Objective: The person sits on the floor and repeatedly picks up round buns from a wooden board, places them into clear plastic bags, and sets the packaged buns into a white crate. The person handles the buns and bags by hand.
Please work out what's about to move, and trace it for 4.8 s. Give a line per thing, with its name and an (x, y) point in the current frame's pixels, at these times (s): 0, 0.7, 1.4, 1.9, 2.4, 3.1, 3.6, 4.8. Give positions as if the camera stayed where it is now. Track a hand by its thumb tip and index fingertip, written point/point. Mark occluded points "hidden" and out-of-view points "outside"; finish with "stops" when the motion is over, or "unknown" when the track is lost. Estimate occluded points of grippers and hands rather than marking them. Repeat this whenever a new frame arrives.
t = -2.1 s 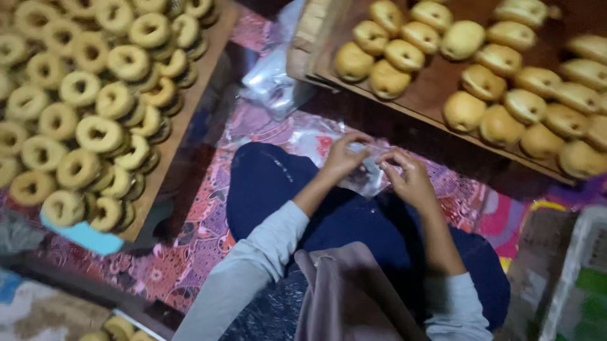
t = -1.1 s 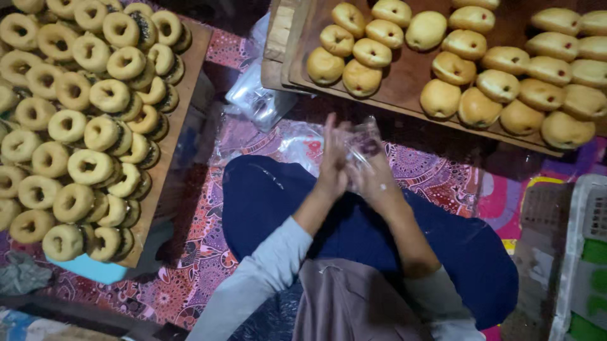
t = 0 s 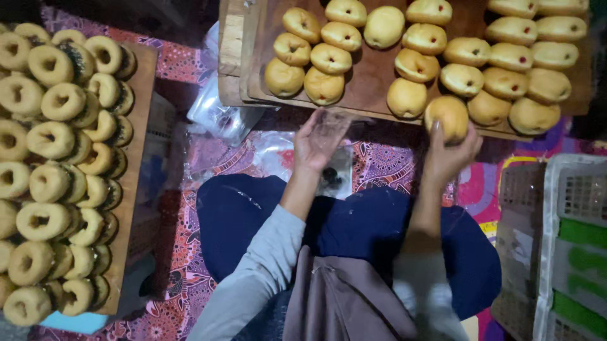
round golden bun: (447, 117) (327, 139) (249, 251) (273, 249) (254, 266) (261, 253) (297, 239) (242, 249)
clear printed plastic bag: (329, 131) (325, 142) (239, 249) (266, 244) (244, 265) (256, 248) (294, 236) (238, 245)
left hand: (311, 116)/(319, 111) (349, 200)/(346, 184) (245, 237)/(244, 232) (262, 235)/(263, 232) (247, 235)/(251, 226) (232, 237)/(241, 225) (274, 227)/(255, 219) (219, 225)/(229, 224)
right hand: (435, 122)/(463, 119) (327, 157)/(341, 132) (277, 226)/(270, 231) (283, 237)/(286, 215) (264, 240)/(258, 233) (281, 230)/(270, 224) (287, 194)/(284, 192) (258, 213)/(259, 212)

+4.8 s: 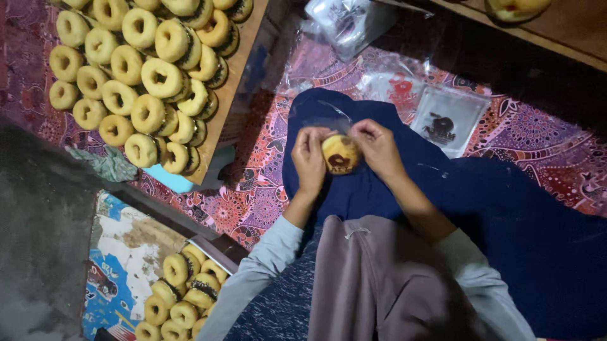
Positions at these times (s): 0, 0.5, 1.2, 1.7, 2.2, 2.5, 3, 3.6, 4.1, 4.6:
round golden bun: (340, 153) (351, 137) (527, 150) stops
clear printed plastic bag: (340, 147) (349, 138) (525, 153) stops
stack of clear printed plastic bags: (447, 120) (447, 120) (452, 127) (455, 125) (458, 123) (461, 123) (463, 121) (453, 119) (456, 122) (457, 122)
left hand: (313, 126)/(322, 129) (335, 152)/(334, 156) (429, 118)/(432, 111) (447, 121)/(435, 113) (437, 108)/(440, 91) (440, 118)/(447, 109) (448, 117)/(446, 109) (431, 104)/(425, 93) (437, 122)/(440, 116) (439, 120)/(443, 107)
right hand: (353, 128)/(353, 128) (382, 150)/(385, 144) (484, 114)/(485, 108) (450, 124)/(457, 112) (459, 129)/(466, 128) (470, 126)/(486, 120) (463, 129)/(480, 124) (458, 131)/(460, 125) (472, 124)/(491, 113) (469, 119)/(482, 110)

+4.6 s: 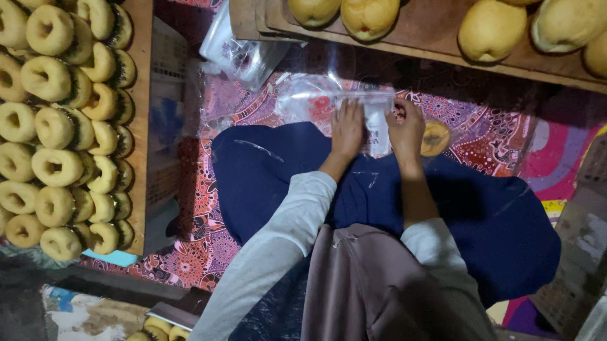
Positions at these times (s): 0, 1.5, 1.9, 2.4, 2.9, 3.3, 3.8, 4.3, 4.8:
left hand: (362, 119)/(361, 106) (353, 122)/(357, 112) (359, 124)/(363, 109) (365, 120)/(364, 116) (361, 109)/(360, 108) (335, 99)/(338, 97) (360, 111)/(362, 108) (363, 113)/(365, 104) (368, 113)/(367, 105)
right hand: (387, 113)/(395, 102) (390, 121)/(396, 111) (381, 125)/(391, 113) (383, 125)/(395, 115) (379, 121)/(394, 112) (395, 115)/(401, 115) (394, 120)/(397, 119) (380, 120)/(390, 115) (381, 118)/(390, 114)

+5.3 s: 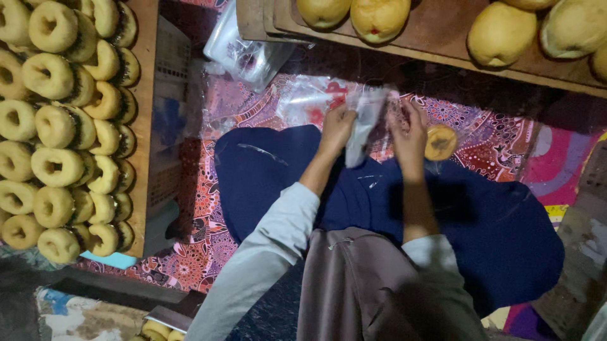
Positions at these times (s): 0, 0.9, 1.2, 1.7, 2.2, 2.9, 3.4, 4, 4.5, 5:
stack of clear printed plastic bags: (365, 125) (376, 124) (378, 126) (374, 121) (378, 125) (372, 131) (376, 126) (374, 127) (375, 143) (350, 145)
left hand: (355, 113)/(357, 111) (363, 120)/(366, 111) (373, 118)/(368, 111) (389, 115)/(378, 113) (367, 110)/(367, 112) (354, 117)/(358, 106) (356, 130)/(360, 120) (356, 125)/(358, 120) (358, 118)/(359, 110) (357, 125)/(355, 117)
right hand: (390, 120)/(397, 111) (379, 126)/(384, 126) (400, 124)/(394, 130) (390, 121)/(383, 121) (402, 119)/(398, 118) (382, 115)/(383, 114) (383, 114)/(385, 114) (384, 113)/(385, 113) (378, 108)/(393, 86) (373, 110)/(381, 103)

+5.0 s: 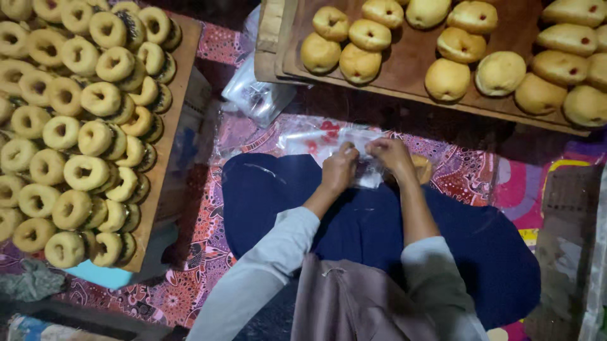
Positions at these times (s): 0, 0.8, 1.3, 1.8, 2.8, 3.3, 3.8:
pale round bun: (500, 73) (500, 73) (510, 69) (392, 125) (256, 220) (254, 216) (272, 217)
clear printed plastic bag: (365, 156) (403, 142) (392, 119) (393, 128) (267, 206) (267, 202) (281, 210)
left hand: (354, 160)/(352, 154) (393, 152)/(389, 140) (369, 88)/(378, 90) (363, 110)/(384, 97) (251, 194)/(257, 188) (255, 211)/(257, 202) (260, 201)/(270, 198)
right hand: (368, 150)/(374, 145) (396, 154)/(403, 131) (482, 83)/(528, 78) (382, 148)/(419, 122) (269, 200)/(271, 196) (300, 193)/(297, 178) (293, 199)/(286, 193)

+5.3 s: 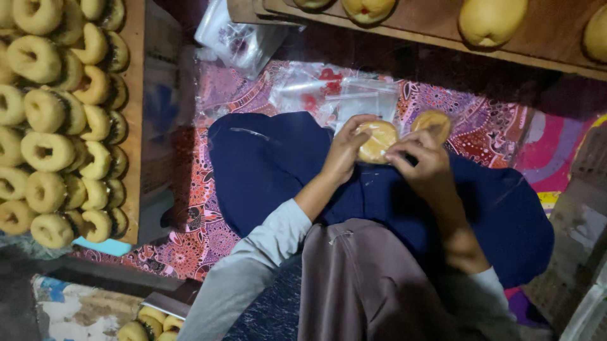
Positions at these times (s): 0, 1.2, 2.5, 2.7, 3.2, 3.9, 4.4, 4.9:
pale round bun: (376, 141) (242, 193) (240, 167) (243, 167) (331, 147) (446, 157) stops
clear printed plastic bag: (376, 141) (238, 187) (239, 167) (245, 167) (326, 147) (447, 158) stops
stack of clear printed plastic bags: (366, 104) (366, 104) (366, 104) (366, 104) (366, 104) (373, 114) stops
left hand: (370, 132)/(376, 119) (223, 175)/(240, 171) (234, 177)/(241, 181) (232, 176)/(238, 184) (316, 156)/(315, 156) (361, 121)/(363, 117) (359, 107)/(367, 108) (362, 120)/(364, 110)
right hand: (390, 157)/(396, 146) (260, 161)/(258, 159) (281, 143)/(278, 125) (300, 127)/(302, 110) (351, 137)/(347, 126) (381, 108)/(388, 100) (385, 117)/(389, 102) (384, 123)/(388, 118)

